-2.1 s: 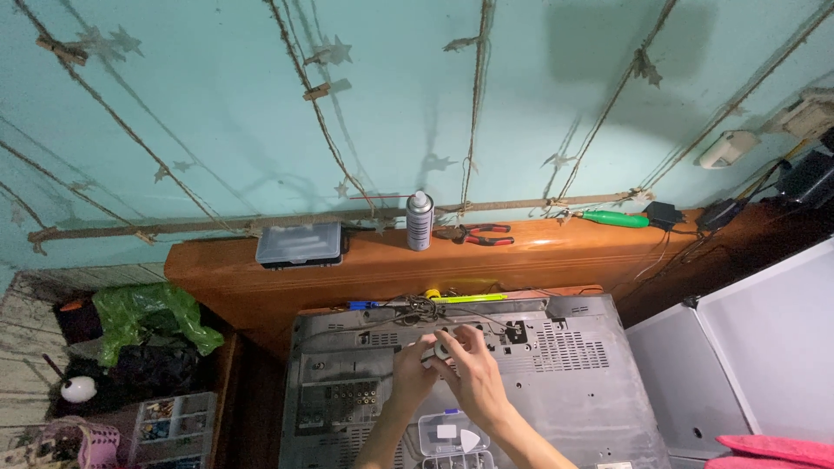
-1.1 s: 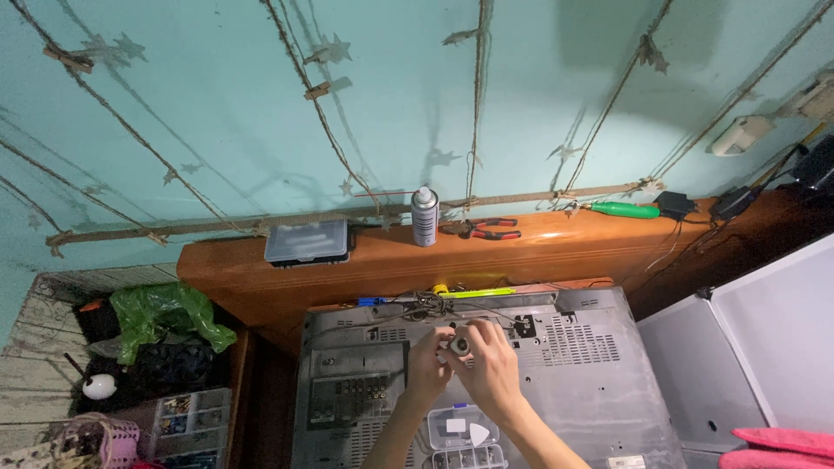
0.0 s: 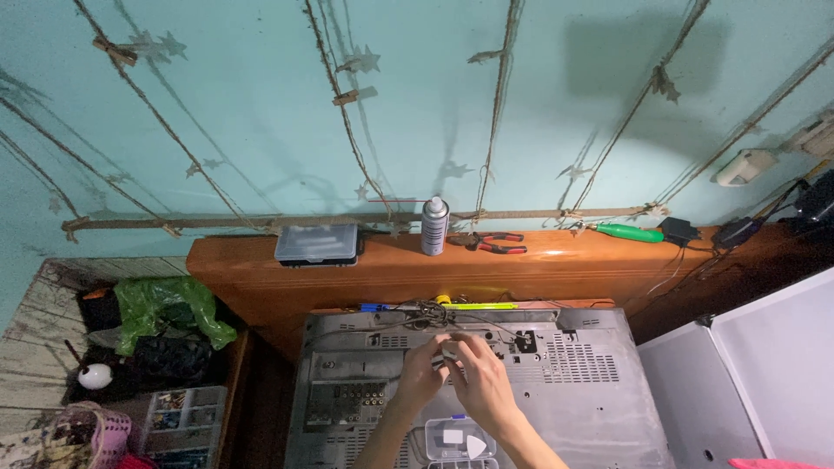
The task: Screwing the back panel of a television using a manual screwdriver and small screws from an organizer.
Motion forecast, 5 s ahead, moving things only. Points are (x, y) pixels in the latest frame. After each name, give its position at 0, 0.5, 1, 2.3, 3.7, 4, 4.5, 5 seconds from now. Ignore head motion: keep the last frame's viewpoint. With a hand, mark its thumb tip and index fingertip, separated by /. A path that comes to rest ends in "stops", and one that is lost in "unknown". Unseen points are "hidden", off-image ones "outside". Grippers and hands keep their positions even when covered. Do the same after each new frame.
right hand: (455, 362)/(444, 345) (435, 354)/(447, 338) (445, 347)/(457, 341) (441, 361)/(441, 346) (447, 358)/(448, 344) (450, 352)/(448, 338) (445, 363)/(449, 352) (445, 355)/(444, 341)

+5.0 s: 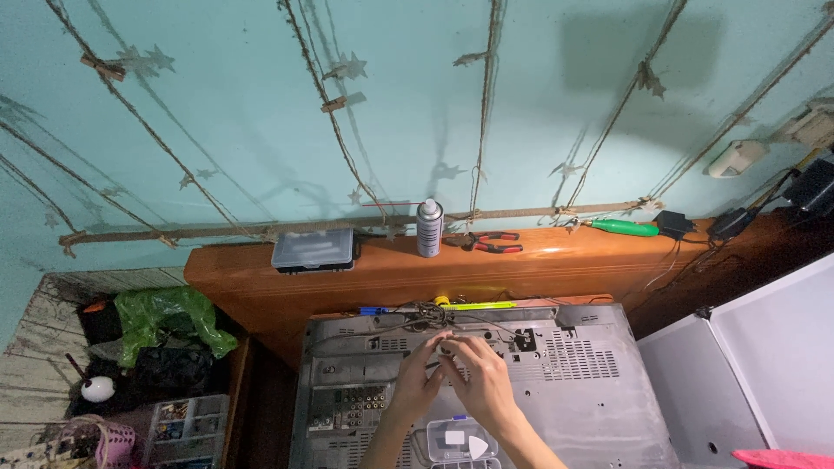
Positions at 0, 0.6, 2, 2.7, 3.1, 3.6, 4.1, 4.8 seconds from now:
red and black handled screwdriver: (444, 352) (444, 356) (456, 348) (473, 354) (480, 361) (486, 389) (501, 441) outside
left hand: (448, 361)/(448, 333) (458, 365)/(449, 345) (449, 370)/(443, 352) (447, 360)/(442, 357) (445, 357)/(441, 359) (444, 381)/(443, 386) (441, 401)/(443, 401) (447, 434)/(450, 435)
right hand: (443, 357)/(442, 343) (442, 359)/(453, 341) (443, 353)/(454, 332) (458, 359)/(477, 344) (468, 368)/(485, 351) (475, 395)/(493, 376) (506, 455)/(523, 434) outside

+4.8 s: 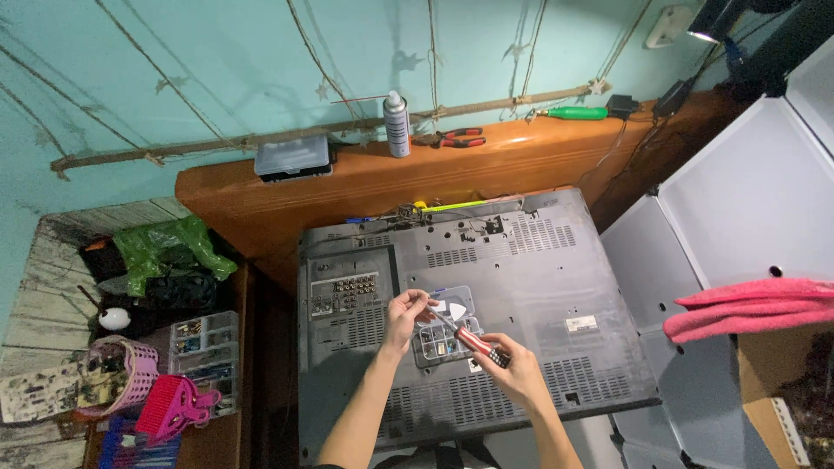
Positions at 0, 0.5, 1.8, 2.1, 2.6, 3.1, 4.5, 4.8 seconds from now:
red and black handled screwdriver: (469, 339) (490, 355) (510, 359) (507, 360) (520, 356) (506, 358) (403, 410) (370, 420)
left hand: (427, 296)/(430, 297) (434, 307)/(437, 310) (448, 337)/(448, 338) (458, 337)/(456, 340) (472, 328)/(471, 325) (444, 347)/(434, 367) (372, 433)/(354, 391) (363, 428)/(350, 395)
right hand: (477, 356)/(478, 341) (496, 375)/(498, 358) (526, 374)/(523, 369) (524, 375)/(521, 369) (533, 372)/(532, 364) (522, 369)/(518, 370) (412, 422)/(414, 425) (377, 433)/(381, 436)

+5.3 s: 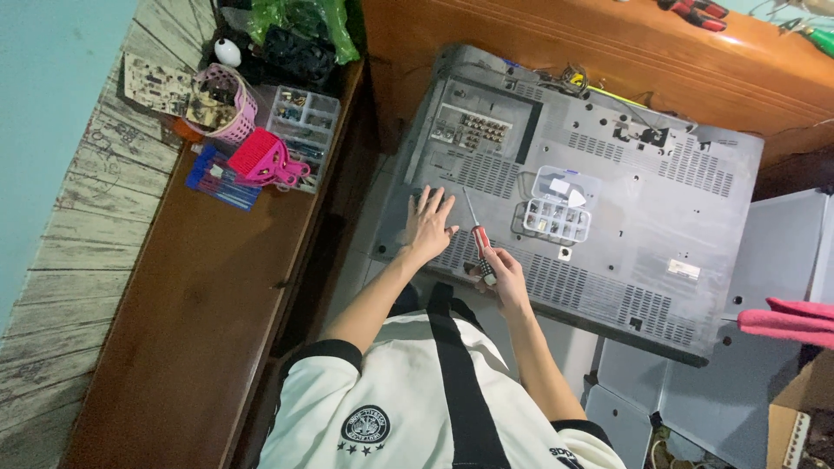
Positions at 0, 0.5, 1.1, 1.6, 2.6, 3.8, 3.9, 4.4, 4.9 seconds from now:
red and black handled screwdriver: (480, 236) (503, 212) (482, 191) (459, 182) (454, 179) (468, 153) (471, 148) (468, 121) (468, 116)
left hand: (457, 228)/(452, 197) (467, 210)/(463, 178) (446, 187)/(446, 157) (439, 171)/(440, 141) (441, 152)/(438, 132) (436, 154)/(434, 134) (438, 155)/(436, 136) (442, 154)/(442, 127) (441, 154)/(445, 117)
right hand: (485, 248)/(480, 253) (509, 224)/(502, 234) (484, 202)/(480, 209) (460, 194)/(456, 201) (448, 191)/(452, 195) (462, 167)/(478, 163) (470, 158)/(488, 154) (468, 125)/(482, 118) (465, 119)/(480, 112)

